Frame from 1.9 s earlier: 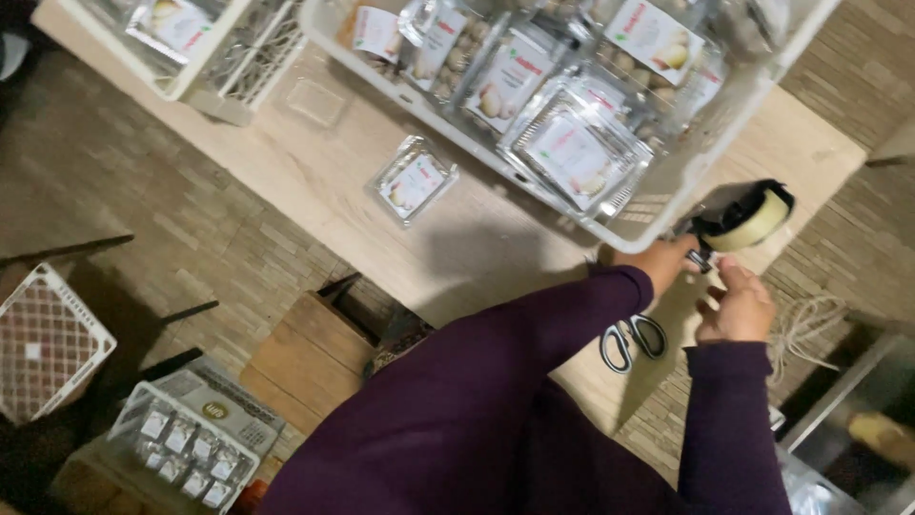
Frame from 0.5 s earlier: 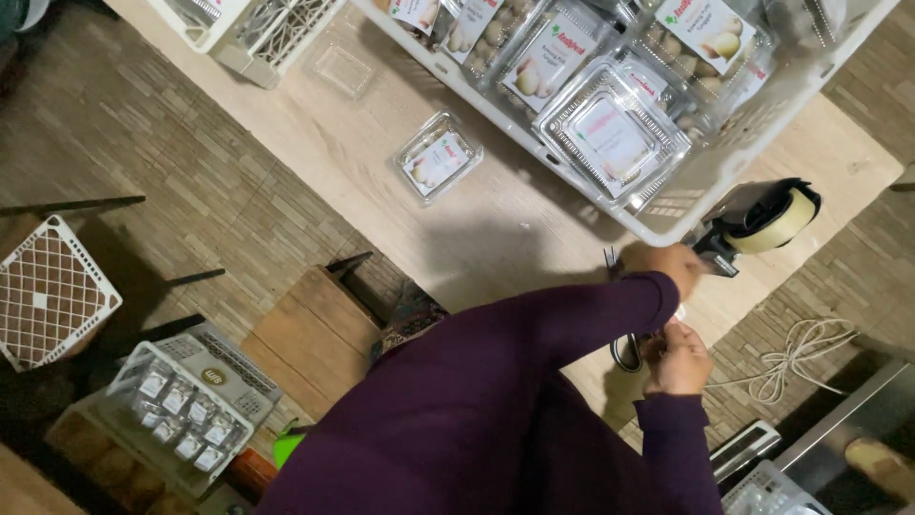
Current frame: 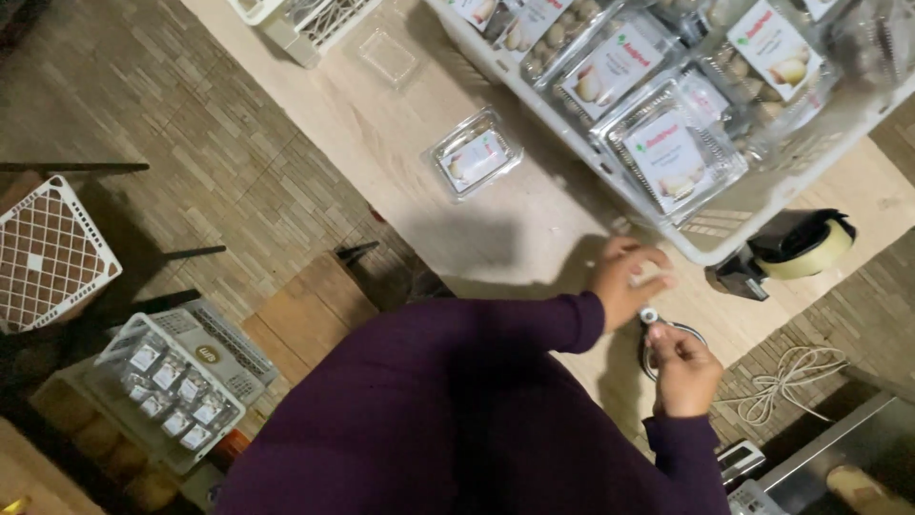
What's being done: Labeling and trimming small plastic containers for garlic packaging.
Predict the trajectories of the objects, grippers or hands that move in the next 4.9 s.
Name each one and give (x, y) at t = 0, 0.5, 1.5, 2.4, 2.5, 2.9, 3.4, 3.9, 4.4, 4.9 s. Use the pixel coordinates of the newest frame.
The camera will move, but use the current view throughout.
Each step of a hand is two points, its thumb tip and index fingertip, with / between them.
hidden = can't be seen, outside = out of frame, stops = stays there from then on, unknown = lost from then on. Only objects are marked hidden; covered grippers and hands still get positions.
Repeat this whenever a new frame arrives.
strip of clear tape: (653, 298) (494, 234) (427, 165) (414, 152) (419, 159) (431, 179) (436, 179) stops
left hand: (666, 285)/(666, 272) (477, 210)/(473, 206) (387, 145)/(391, 143) (392, 127)/(394, 126) (395, 138)/(398, 137) (415, 160)/(413, 152) (419, 158)/(411, 137) stops
right hand: (652, 328)/(653, 325) (515, 254)/(517, 253) (472, 198)/(478, 182) (433, 191)/(437, 185) (439, 197)/(441, 193) (454, 207)/(479, 194) (458, 206)/(482, 196) (458, 204)/(483, 194) (459, 205)/(482, 197) (454, 199)/(480, 195)

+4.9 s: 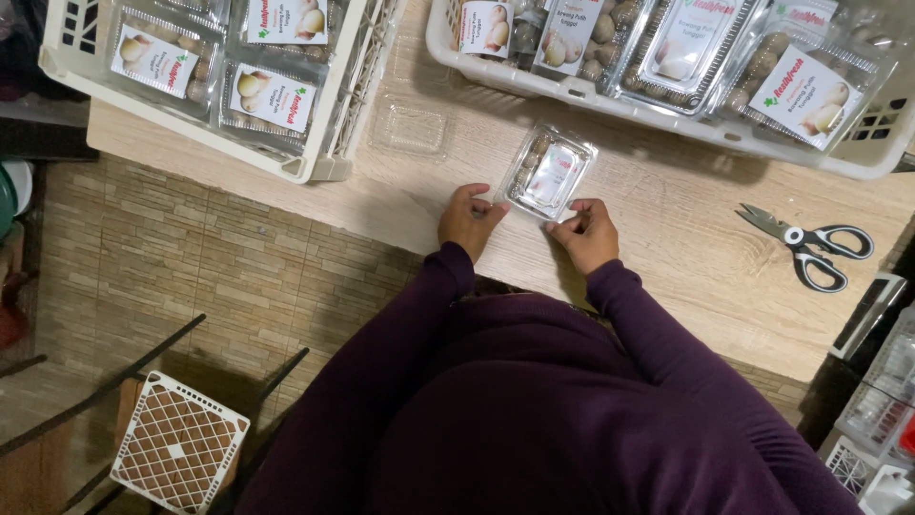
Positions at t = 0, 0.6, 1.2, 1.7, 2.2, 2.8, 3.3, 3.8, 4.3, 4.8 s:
strip of clear tape: (528, 216) (542, 215) (561, 217) stops
left hand: (502, 206)/(486, 194) (518, 217)/(493, 201) (540, 226)/(567, 182) (547, 228)/(566, 179) (551, 227)/(566, 180) (548, 227)/(565, 179) (546, 226)/(566, 181) (543, 222)/(565, 181) (537, 207)/(567, 181) (535, 201)/(566, 182)
right hand: (550, 228)/(570, 211) (566, 222)/(580, 212) (579, 221)/(593, 203) (558, 232)/(551, 232) (567, 221)/(568, 226) (577, 231)/(577, 230) (569, 224)/(562, 227) (572, 221)/(565, 222) (571, 222)/(566, 220) (572, 217)/(572, 216)

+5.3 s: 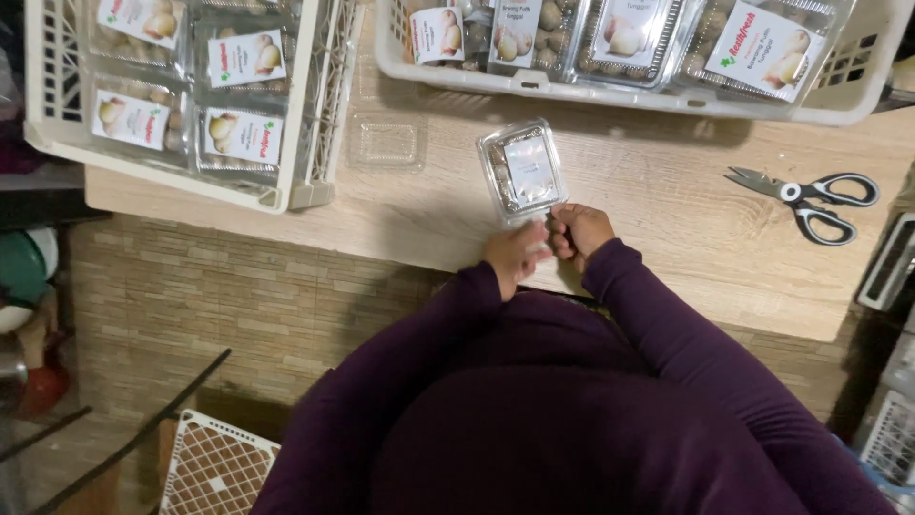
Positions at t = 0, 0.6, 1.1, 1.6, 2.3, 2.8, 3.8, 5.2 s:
small clear labeled garlic container: (522, 169) (527, 171) (531, 170) (548, 181) (550, 182) (556, 180) (552, 179) (577, 173)
black and white scissors: (795, 193) (795, 193) (798, 195) (686, 267) (667, 259) (657, 258) (643, 232) (656, 209)
left hand: (537, 220)/(538, 227) (541, 213)/(539, 218) (558, 209)/(547, 210) (584, 212)/(580, 219) (598, 203)/(594, 205) (602, 203)/(599, 208) (595, 201)/(596, 206) (617, 200)/(618, 212)
right hand: (553, 211)/(553, 210) (741, 204)/(764, 181) (805, 225)/(826, 197) (703, 302)/(686, 261) (645, 265)/(646, 282) (636, 269)/(634, 280) (626, 238)/(621, 250) (640, 219)/(635, 237)

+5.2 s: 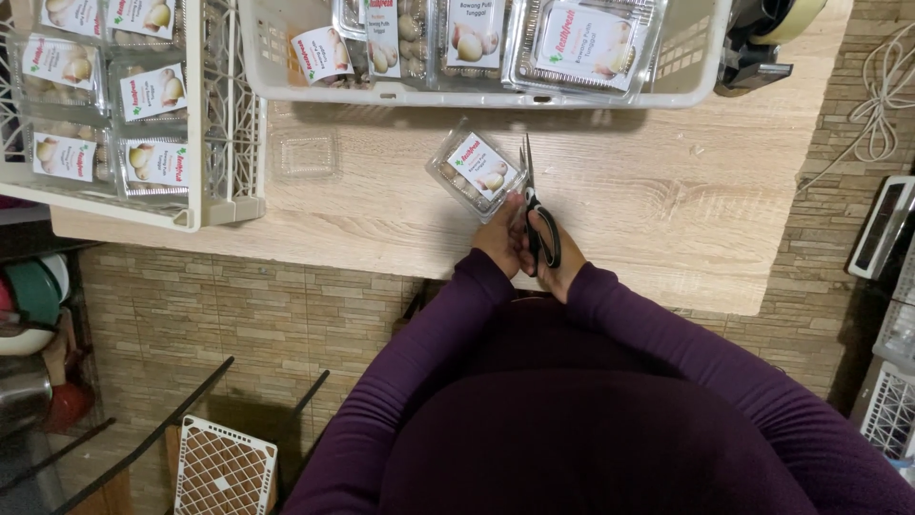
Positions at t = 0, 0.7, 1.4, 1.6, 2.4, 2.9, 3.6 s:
left hand: (516, 191)/(524, 202) (513, 190)/(523, 202) (506, 187)/(517, 201) (507, 188)/(517, 200) (514, 195)/(523, 225) (509, 191)/(520, 213) (509, 190)/(520, 207)

